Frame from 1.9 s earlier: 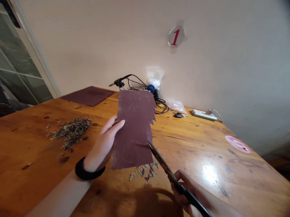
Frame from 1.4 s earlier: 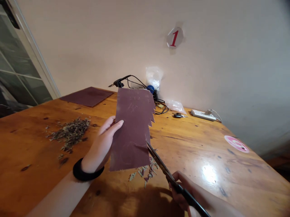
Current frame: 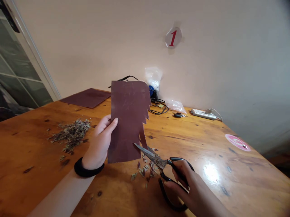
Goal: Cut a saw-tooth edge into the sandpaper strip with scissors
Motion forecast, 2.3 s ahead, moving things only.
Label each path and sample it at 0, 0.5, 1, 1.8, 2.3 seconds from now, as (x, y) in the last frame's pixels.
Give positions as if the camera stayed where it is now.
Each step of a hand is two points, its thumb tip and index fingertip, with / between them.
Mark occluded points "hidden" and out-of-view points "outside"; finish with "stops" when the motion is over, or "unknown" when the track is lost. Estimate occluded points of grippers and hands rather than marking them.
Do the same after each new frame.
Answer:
maroon sandpaper strip with jagged edge: (129, 121) (131, 128) (153, 123) (153, 123) (151, 125)
large black-handled scissors: (161, 164) (163, 165) (168, 151) (166, 157) (172, 156)
left hand: (122, 119)/(120, 120) (122, 118)/(119, 117) (170, 175)/(163, 182) (167, 161)/(169, 185) (137, 143)/(141, 136)
right hand: (167, 179)/(170, 171) (167, 180)/(172, 179) unknown

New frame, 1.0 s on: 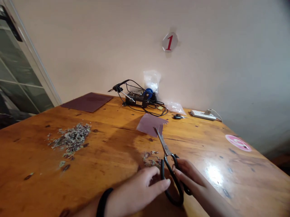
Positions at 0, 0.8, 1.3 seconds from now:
large black-handled scissors: (167, 154) (165, 160) (171, 159)
left hand: (170, 178)/(163, 186) (166, 164)/(168, 188) (137, 146)/(141, 139)

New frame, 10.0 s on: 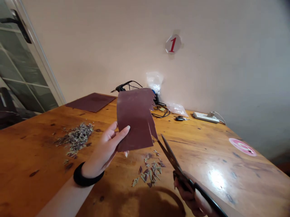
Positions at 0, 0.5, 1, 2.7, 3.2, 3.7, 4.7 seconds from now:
maroon sandpaper strip with jagged edge: (135, 119) (146, 130) (145, 129) (147, 133) (149, 138) (146, 132) (147, 133)
left hand: (134, 128)/(132, 125) (140, 136)/(140, 133) (142, 135)/(141, 132) (143, 138)/(143, 135) (145, 141)/(145, 138) (142, 136)/(141, 133) (142, 137)/(142, 133)

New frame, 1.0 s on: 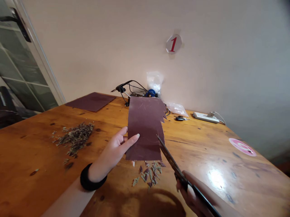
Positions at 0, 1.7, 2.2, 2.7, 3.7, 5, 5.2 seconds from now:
maroon sandpaper strip with jagged edge: (145, 128) (147, 133) (149, 138) (146, 132) (147, 133) (147, 133) (147, 137)
left hand: (142, 135)/(141, 132) (143, 138)/(143, 134) (145, 141)/(145, 138) (142, 136)/(142, 133) (142, 137)/(142, 133) (144, 139)/(144, 135) (145, 140)/(145, 136)
right hand: (179, 189)/(177, 196) (180, 189)/(179, 197) (177, 187)/(180, 198) (180, 185)/(174, 188) (181, 193)/(176, 191) unknown

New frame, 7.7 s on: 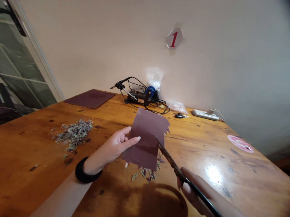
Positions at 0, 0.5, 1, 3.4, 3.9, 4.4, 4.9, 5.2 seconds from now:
maroon sandpaper strip with jagged edge: (145, 139) (147, 142) hidden (145, 133) (146, 139) (146, 140) (146, 139) (147, 144)
right hand: (174, 183)/(184, 196) (178, 197)/(177, 193) (168, 185)/(179, 191) (177, 187)/(170, 179) (198, 178)/(177, 179) (178, 184)/(173, 187) (175, 183)/(178, 193) (178, 197)/(174, 192)

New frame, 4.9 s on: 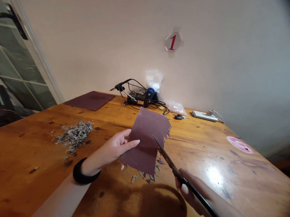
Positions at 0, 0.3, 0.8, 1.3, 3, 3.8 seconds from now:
maroon sandpaper strip with jagged edge: (146, 140) (146, 146) (146, 145) (147, 149) (144, 145) (144, 146)
left hand: (143, 142)/(146, 134) (144, 146)/(147, 140) (145, 145)/(150, 139) (144, 148)/(148, 143) (144, 143)/(145, 137) (142, 145)/(145, 140)
right hand: (175, 184)/(178, 194) (178, 198)/(174, 193) (169, 190)/(179, 196) (175, 197)/(169, 185) (178, 185)/(174, 191) (171, 188)/(174, 196)

